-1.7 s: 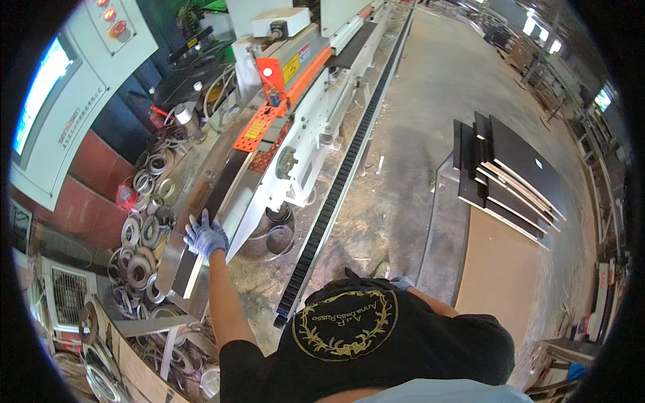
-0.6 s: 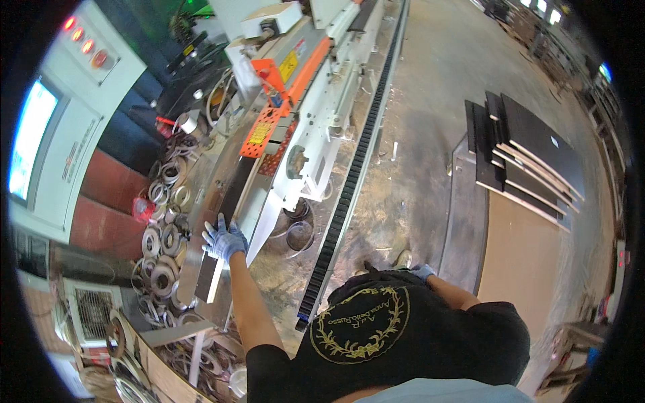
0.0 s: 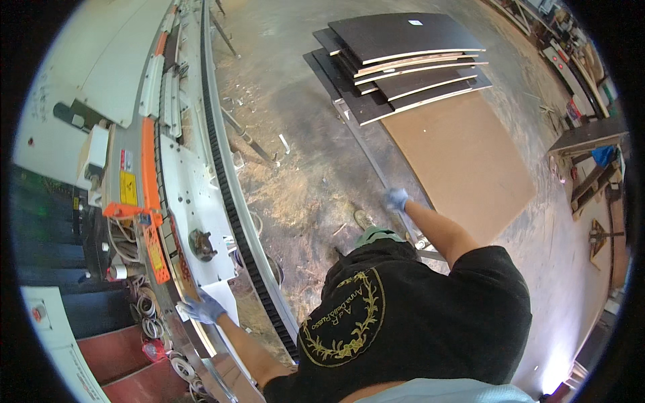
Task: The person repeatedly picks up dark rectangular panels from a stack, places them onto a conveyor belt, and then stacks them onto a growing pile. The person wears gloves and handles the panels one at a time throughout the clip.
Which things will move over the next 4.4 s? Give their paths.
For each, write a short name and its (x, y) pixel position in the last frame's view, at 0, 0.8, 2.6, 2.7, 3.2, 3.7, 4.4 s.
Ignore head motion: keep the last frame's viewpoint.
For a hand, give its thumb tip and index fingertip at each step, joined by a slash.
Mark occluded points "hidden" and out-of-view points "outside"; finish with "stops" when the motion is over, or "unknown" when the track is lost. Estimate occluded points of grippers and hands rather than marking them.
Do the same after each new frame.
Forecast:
thin dark panel strip: (187, 300) (169, 221) hidden hidden hidden hidden hidden
large dark panel with white label: (408, 36) (408, 36) (257, 330) (250, 329) (230, 335) (232, 330) (224, 299)
left hand: (197, 290)/(184, 294) (261, 255)/(251, 252) outside/(325, 401) outside/(312, 399) (288, 397)/(288, 387) (285, 394)/(284, 388) (273, 381)/(273, 374)
right hand: (381, 196)/(382, 195) (383, 112)/(384, 117) (265, 262)/(265, 268) (260, 264)/(259, 268) (239, 280)/(238, 280) (236, 288)/(233, 275) (216, 264)/(215, 258)

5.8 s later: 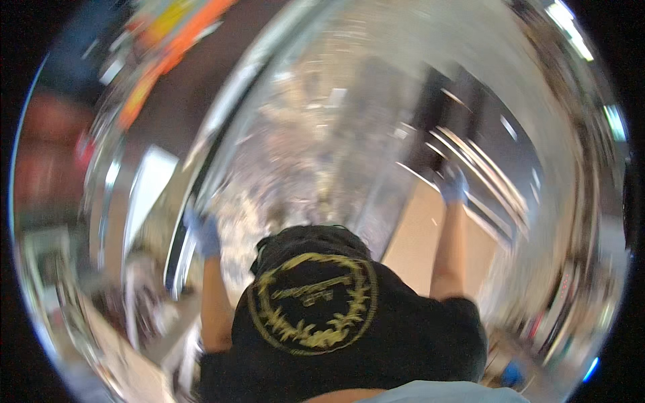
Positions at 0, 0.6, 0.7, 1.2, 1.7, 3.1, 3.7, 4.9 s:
short dark labelled panel with holes: hidden (491, 148) (486, 142) (407, 158) (260, 151) (198, 173) (180, 172) (192, 122)
left hand: (210, 215)/(194, 200) (215, 219)/(203, 204) (217, 222)/(207, 206) (320, 175)/(321, 167) (152, 220)/(162, 208) (199, 296)/(182, 285) (165, 273)/(157, 262) (163, 193)/(174, 184)
right hand: (457, 169)/(448, 163) (456, 145)/(449, 155) (453, 143)/(449, 152) (380, 193)/(372, 190) (322, 203)/(318, 182) (254, 158)/(241, 155) (207, 160)/(206, 154) (207, 111)/(204, 111)

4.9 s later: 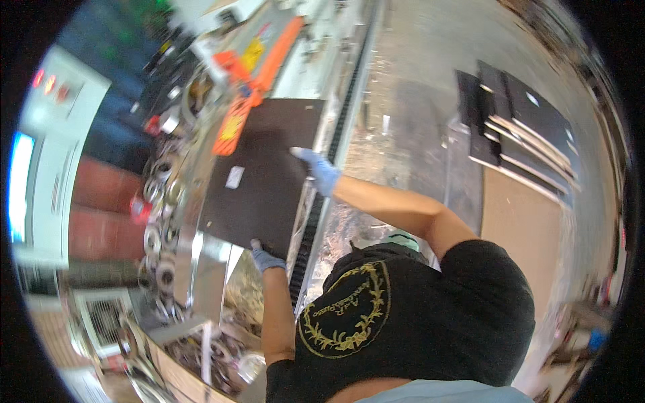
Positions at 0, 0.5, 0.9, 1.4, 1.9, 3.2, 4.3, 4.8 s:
short dark labelled panel with holes: (262, 173) outside stops
short dark labelled panel with holes: (539, 113) (539, 113) (541, 107) (512, 121) (436, 124) (251, 213) (262, 180) (280, 150)
left hand: (252, 238)/(261, 229) (252, 201)/(252, 198) (325, 172)/(318, 167) (456, 146)/(452, 153) (366, 169)/(362, 175) (238, 271)/(249, 260) (235, 254)/(248, 239) (238, 214)/(252, 204)
right hand: (294, 150)/(286, 153) (429, 112)/(430, 113) (508, 117)/(515, 116) (483, 164)/(490, 155) (481, 159)/(473, 159) (318, 199)/(317, 186) (296, 180)/(291, 180) (301, 143)/(293, 146)

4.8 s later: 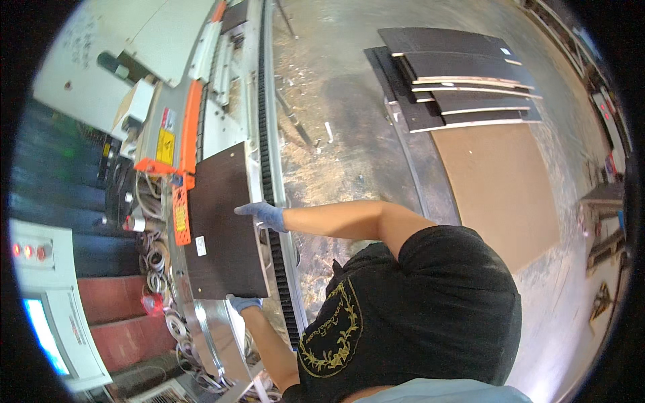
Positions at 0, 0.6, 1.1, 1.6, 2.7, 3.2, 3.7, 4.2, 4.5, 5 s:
short dark labelled panel with holes: (225, 224) (221, 114) stops
narrow plain dark panel: (464, 68) (463, 64) (477, 74) (384, 116) (246, 336) (224, 314) (206, 290) (205, 284) (204, 264) (204, 218)
left hand: (224, 286)/(233, 271) (241, 264)/(233, 263) (274, 224)/(267, 225) (320, 172)/(321, 167) (274, 369)/(268, 371) (267, 367)/(254, 374) (233, 298)/(214, 291) (231, 296)/(211, 290) (227, 278)/(207, 271) (245, 230)/(224, 223)
right hand: (238, 211)/(236, 212) (409, 84)/(439, 87) (455, 90)/(455, 94) (421, 119)/(416, 117) (259, 255)/(255, 258) (232, 279)/(237, 280) (211, 265)/(226, 264) (273, 239)/(271, 240) (307, 214)/(305, 214) (391, 121)/(390, 127)

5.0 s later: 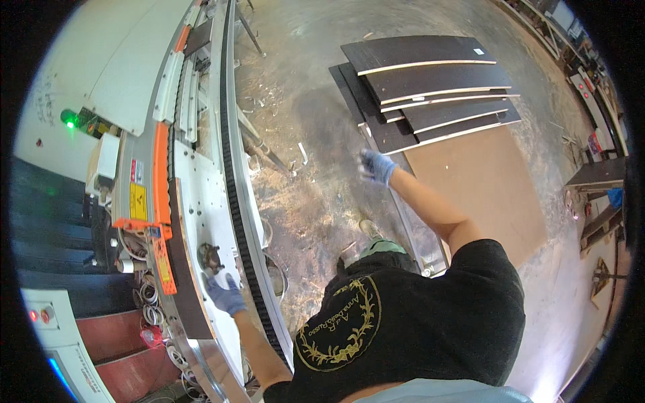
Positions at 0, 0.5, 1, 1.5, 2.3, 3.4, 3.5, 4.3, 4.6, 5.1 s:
long narrow dark labelled panel: (421, 51) (420, 51) (389, 100) (311, 203) (250, 366) (205, 363) (204, 362) (201, 307) (196, 210) (196, 210)
large dark labelled panel with holes: (435, 81) (435, 81) (435, 81) (435, 81) (435, 81) (435, 81) (435, 81) (435, 81) (435, 81) (443, 67)
left hand: (227, 275)/(206, 270) (273, 276)/(259, 269) (334, 199)/(325, 199) (279, 293)/(282, 285) outside (241, 356)/(218, 344) (242, 356)/(218, 345) (223, 317)/(197, 303) (242, 283)/(220, 277) (293, 238)/(280, 228)
right hand: (363, 150)/(361, 157) (362, 74)/(356, 78) (363, 183)/(359, 188) (371, 130)/(361, 134) (266, 328)/(267, 328) (231, 311)/(235, 314) (236, 311)/(238, 313) (332, 210)/(330, 214) (380, 124)/(374, 130) (399, 111)/(396, 116)

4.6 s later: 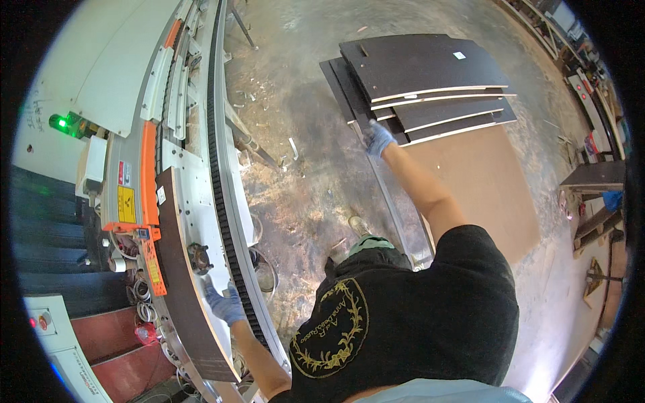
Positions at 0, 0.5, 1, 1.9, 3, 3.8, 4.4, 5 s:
large dark labelled panel with holes: (425, 65) (433, 71) (367, 141) (249, 352) (214, 355) (200, 352) (193, 340) (198, 277)
left hand: (229, 284)/(208, 278) (278, 238)/(266, 229) (279, 224)/(276, 225) outside (268, 357)/(240, 349) (262, 352)/(233, 340) (255, 338)/(225, 323) (257, 286)/(238, 278)
right hand: (369, 121)/(363, 128) (389, 108)/(386, 113) (434, 135)/(420, 135) (258, 297)/(261, 304) (240, 278)/(238, 288) (251, 263)/(251, 266) (257, 253)/(253, 254) (373, 154)/(369, 157)

